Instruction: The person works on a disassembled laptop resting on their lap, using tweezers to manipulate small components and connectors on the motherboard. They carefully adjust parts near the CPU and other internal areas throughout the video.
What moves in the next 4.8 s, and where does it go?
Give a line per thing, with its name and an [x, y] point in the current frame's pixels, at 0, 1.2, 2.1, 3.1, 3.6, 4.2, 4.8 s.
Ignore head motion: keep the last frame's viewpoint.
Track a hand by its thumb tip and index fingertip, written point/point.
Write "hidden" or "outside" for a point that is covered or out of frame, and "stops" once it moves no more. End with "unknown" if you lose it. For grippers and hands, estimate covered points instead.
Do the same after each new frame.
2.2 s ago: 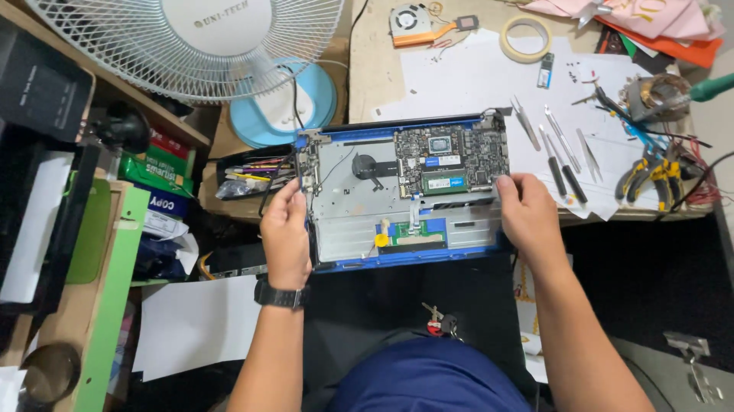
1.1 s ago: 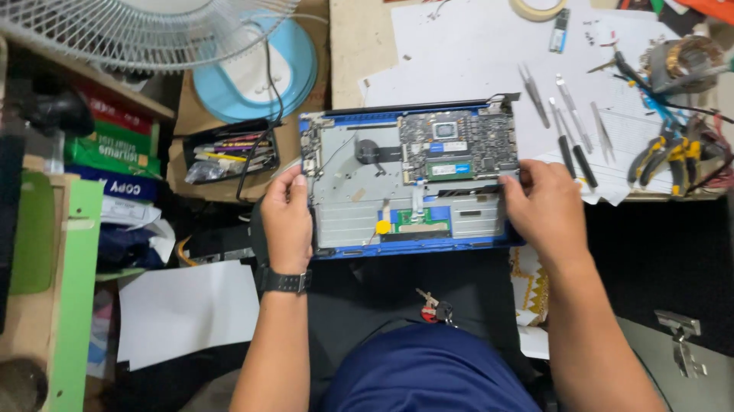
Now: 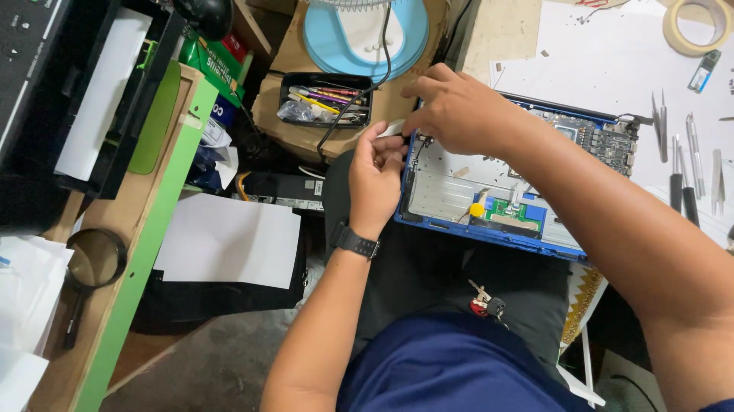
open blue laptop chassis: [518, 177] [515, 180] [516, 182] [523, 184] [521, 186] [534, 173] [523, 173]
left hand: [399, 154]/[387, 123] [408, 143]/[395, 128] [410, 139]/[398, 118] [413, 144]/[406, 119] [411, 139]/[401, 115] [403, 150]/[398, 129] [412, 168]/[404, 156]
right hand: [422, 133]/[405, 130] [446, 127]/[446, 124] [442, 140]/[438, 126] [434, 135]/[426, 123] [417, 129]/[405, 118] [449, 157]/[454, 152] [443, 167]/[437, 131]

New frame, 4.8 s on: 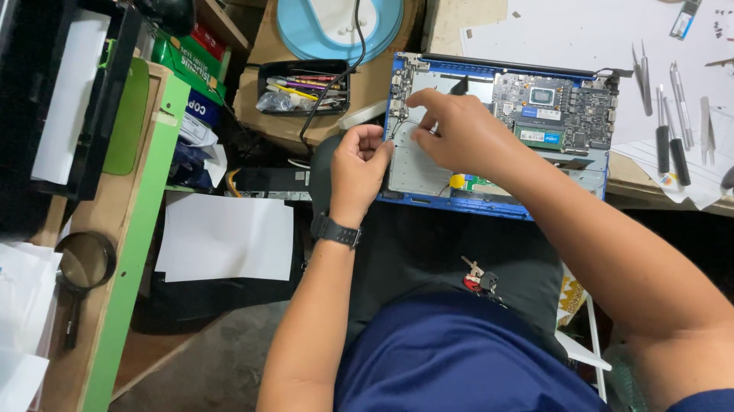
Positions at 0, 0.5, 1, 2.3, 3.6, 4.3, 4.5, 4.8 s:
thin black wire: [397, 126] hidden hidden [408, 123] [424, 117] [422, 121] [429, 123] [433, 124]
left hand: [392, 143]/[383, 132] [396, 132]/[385, 126] [396, 122]/[387, 119] [401, 115]/[393, 113] [409, 114]/[393, 103] [408, 115]/[387, 102] [421, 116]/[386, 86] [426, 117]/[388, 87]
right hand: [419, 137]/[410, 101] [404, 120]/[411, 117] [412, 123]/[412, 120] [423, 133]/[413, 124] [447, 115]/[444, 111] [453, 131]/[444, 122] [451, 133]/[444, 125] [447, 134]/[444, 129]

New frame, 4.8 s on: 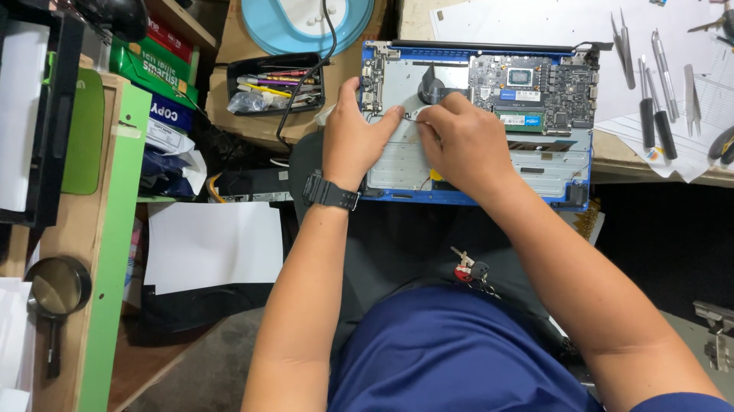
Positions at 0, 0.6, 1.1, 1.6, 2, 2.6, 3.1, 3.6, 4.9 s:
thin black wire: [407, 116] [408, 115] [410, 117] [403, 120] [424, 117] [433, 117] [437, 119] [438, 114] [431, 116]
left hand: [400, 109]/[359, 79] [403, 109]/[359, 80] [401, 108]/[374, 88] [359, 95]/[356, 82] [400, 139]/[412, 119] [401, 141]/[409, 117] [400, 140]/[410, 114] [397, 140]/[409, 108] [395, 139]/[408, 107]
right hand: [423, 126]/[418, 121] [418, 117]/[425, 121] [425, 129]/[419, 122] [433, 132]/[426, 125] [454, 113]/[448, 108] [477, 114]/[471, 108] [484, 127]/[484, 121] [488, 123]/[490, 116] [550, 75]/[550, 61]

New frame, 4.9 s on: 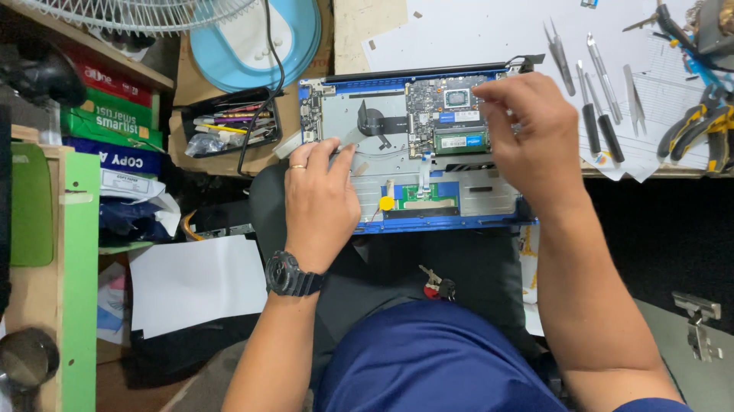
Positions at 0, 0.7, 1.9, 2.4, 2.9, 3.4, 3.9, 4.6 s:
right hand: [482, 105]/[478, 93] [514, 132]/[513, 122] [473, 154]/[469, 145] [459, 164]/[454, 154] [466, 160]/[462, 150] [474, 157]/[472, 148] [477, 157]/[474, 149] [509, 157]/[507, 147]

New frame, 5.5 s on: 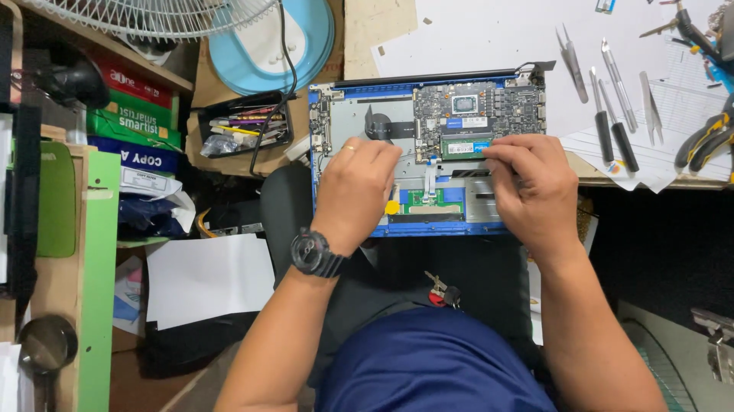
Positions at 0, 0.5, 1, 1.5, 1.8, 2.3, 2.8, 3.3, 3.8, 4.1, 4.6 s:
silver metal tweezers: [651, 108] [651, 108] [651, 108] [651, 108] [651, 108] [651, 108] [651, 108] [601, 91] [546, 74] [494, 87] [463, 109]
thin black wire: hidden hidden hidden [405, 141] [405, 143] [406, 141] [407, 140] [388, 142] [368, 144] [368, 144] [374, 143]
left hand: [390, 172]/[399, 153] [393, 155]/[400, 130] [397, 152]/[402, 128] [398, 156]/[401, 135] [396, 155]/[401, 136] [401, 155]/[405, 139] [402, 164]/[404, 149] [400, 163]/[399, 150] [370, 160]/[366, 154] [380, 176]/[378, 173] [368, 154]/[365, 148]
right hand: [494, 163]/[490, 152] [494, 160]/[489, 153] [486, 158]/[482, 150] [479, 158]/[477, 150] [477, 157]/[477, 150] [550, 135]/[548, 124] [678, 60]/[675, 46] [621, 89]/[629, 76] [556, 63]/[553, 64] [477, 106]/[491, 77] [449, 119]/[449, 107]

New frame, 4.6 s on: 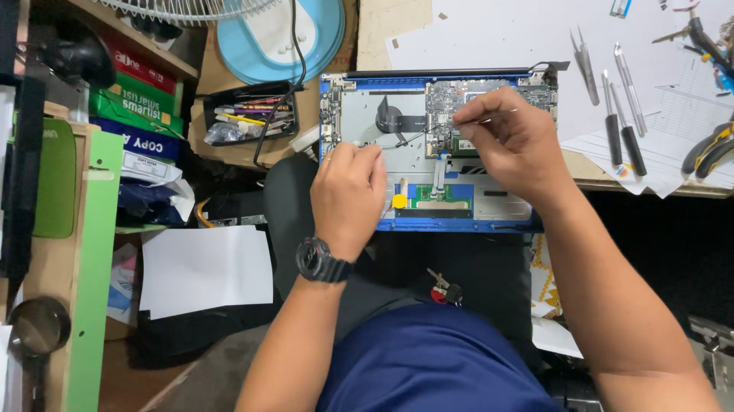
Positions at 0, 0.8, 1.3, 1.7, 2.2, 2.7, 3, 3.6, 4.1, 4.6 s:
silver metal tweezers: [479, 118] [470, 126] [468, 128] [468, 130] [469, 130] [467, 121] [462, 120] [459, 120] [459, 118] [466, 110]
thin black wire: [388, 148] [399, 147] [400, 148] [400, 148] [418, 143] [347, 153] stops
left hand: [381, 159]/[378, 152] [391, 158]/[391, 145] [392, 158]/[390, 150] [391, 156]/[389, 149] [413, 151]/[412, 146] [428, 141]/[423, 146] [427, 140]/[421, 146] [426, 139]/[421, 143] stops
right hand: [464, 127]/[465, 116] [465, 129]/[464, 123] [462, 131]/[460, 125] [465, 133]/[464, 127] [465, 132]/[464, 125] [460, 124]/[460, 113] [454, 123]/[454, 114] [452, 128]/[450, 118] [450, 128]/[449, 119] [457, 119]/[459, 109]

